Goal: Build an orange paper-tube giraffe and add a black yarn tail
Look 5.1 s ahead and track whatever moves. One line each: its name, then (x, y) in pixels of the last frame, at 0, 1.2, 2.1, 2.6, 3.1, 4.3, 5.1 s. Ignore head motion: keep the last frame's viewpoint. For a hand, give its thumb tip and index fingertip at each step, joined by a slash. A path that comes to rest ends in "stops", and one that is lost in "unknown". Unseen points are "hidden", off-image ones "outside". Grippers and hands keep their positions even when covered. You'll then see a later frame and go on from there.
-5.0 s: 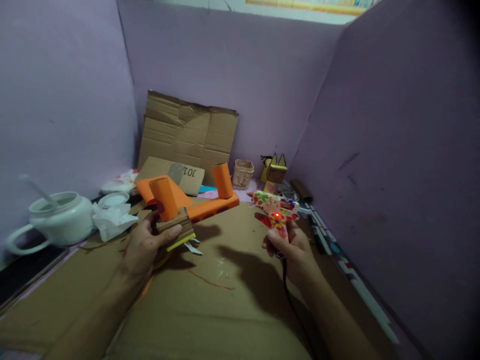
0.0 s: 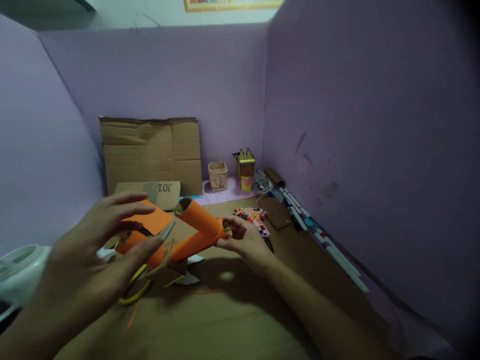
orange paper-tube giraffe: (189, 245) (192, 242) (192, 244) (193, 243) (201, 234) (206, 228) (209, 229)
left hand: (160, 236)/(161, 212) (196, 227)/(195, 233) (192, 233)/(190, 242) (193, 234)/(191, 246) (203, 223)/(199, 237) (204, 223)/(196, 236) (206, 223)/(201, 236)
right hand: (216, 247)/(219, 221) (212, 253)/(215, 225) (213, 260)/(214, 225) (214, 258)/(215, 228) (218, 246)/(222, 220) (221, 242)/(225, 220) (222, 242)/(227, 218)

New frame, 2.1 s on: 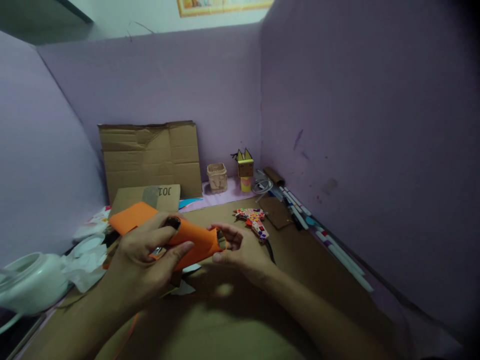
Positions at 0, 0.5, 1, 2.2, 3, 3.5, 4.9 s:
orange paper-tube giraffe: (187, 249) (189, 248) (197, 238) (202, 232) (205, 233) (205, 232) (201, 213)
left hand: (187, 239)/(185, 247) (188, 240)/(186, 251) (197, 228)/(194, 242) (199, 227)/(191, 241) (201, 228)/(196, 241) (199, 228)/(196, 241) (192, 206)/(186, 203)
right hand: (210, 264)/(211, 228) (211, 262)/(212, 231) (215, 249)/(219, 223) (219, 245)/(223, 222) (219, 246)/(225, 221) (219, 245)/(225, 221) (234, 223)/(240, 205)

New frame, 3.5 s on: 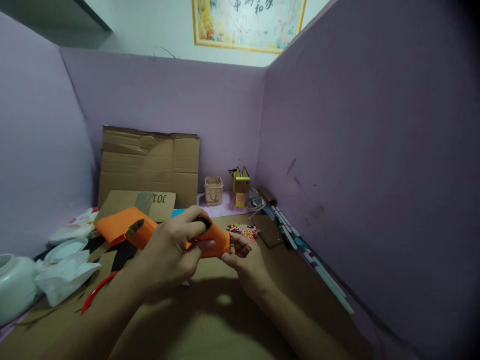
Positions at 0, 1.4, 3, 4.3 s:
orange paper-tube giraffe: (209, 243) (207, 225) (175, 233) (170, 253)
floral-patterned hot glue gun: (245, 231) hidden (247, 234) (211, 254)
left hand: (206, 239)/(202, 251) (203, 217)/(196, 213) (181, 220)/(183, 231) (180, 236)/(184, 241)
right hand: (220, 258)/(225, 234) (236, 237)/(241, 220) (243, 244)/(256, 244) (217, 273)/(203, 270)

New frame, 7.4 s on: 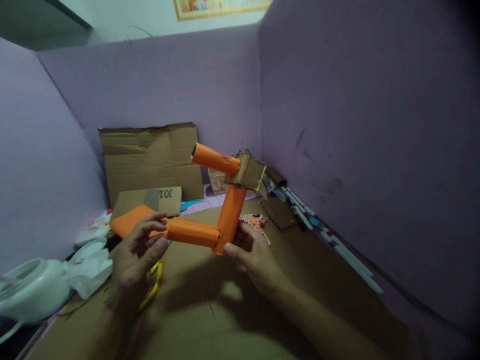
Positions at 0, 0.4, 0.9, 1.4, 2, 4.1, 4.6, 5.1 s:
orange paper-tube giraffe: (229, 214) (223, 219) (221, 225) (221, 227) (221, 227) (193, 235) (199, 230) (197, 235)
left hand: (163, 235)/(159, 231) (184, 240)/(186, 228) (191, 245)/(187, 242) (195, 249)/(190, 247) (197, 252)/(192, 249) (189, 231)/(198, 236) (182, 253)/(183, 245) (186, 256)/(190, 268)
right hand: (222, 247)/(222, 224) (218, 253)/(218, 227) (218, 253)/(217, 228) (214, 259)/(215, 230) (213, 261)/(215, 232) (226, 239)/(202, 249) (219, 253)/(204, 251) (201, 299)/(203, 292)

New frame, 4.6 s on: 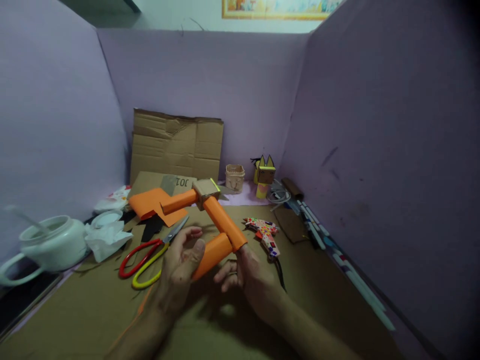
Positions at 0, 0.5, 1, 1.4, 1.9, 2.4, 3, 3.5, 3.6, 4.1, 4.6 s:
orange paper-tube giraffe: (221, 222) (217, 226) (213, 229) (212, 225) (221, 231) stops
left hand: (204, 240)/(202, 233) (205, 244)/(205, 256) (202, 245)/(203, 258) (220, 261)/(228, 249) (227, 275)/(233, 262) (232, 273)/(234, 262) (233, 275)/(235, 260) (231, 274)/(233, 263) (232, 275)/(233, 262) (228, 276)/(232, 264) (230, 278)/(231, 265)
right hand: (241, 248)/(221, 243) (217, 287)/(214, 281) (212, 291)/(212, 281) (219, 279)/(216, 250) (219, 276)/(232, 269) (215, 281)/(227, 270) (216, 278)/(230, 267) (215, 278)/(228, 268) (214, 278)/(229, 268) (216, 277)/(229, 266) (215, 279)/(230, 271)

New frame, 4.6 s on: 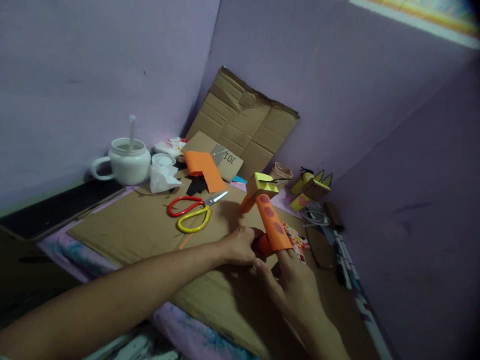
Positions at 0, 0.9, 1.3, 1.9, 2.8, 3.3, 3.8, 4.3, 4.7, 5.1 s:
left hand: (262, 263)/(264, 252) (262, 265)/(262, 253) (260, 264)/(262, 253) (259, 261)/(262, 254) (269, 265)/(270, 251) (270, 264)/(270, 252) (268, 262)/(267, 251) (249, 241)/(261, 232) (241, 215)/(246, 200) (247, 219)/(245, 211)
right hand: (258, 258)/(266, 258) (258, 258)/(266, 256) (258, 257)/(266, 254) (257, 257)/(265, 254) (255, 258)/(265, 252) (255, 258)/(265, 254) (256, 256)/(265, 250) (281, 249)/(280, 246) (292, 251)/(287, 248) (300, 246)/(301, 241)

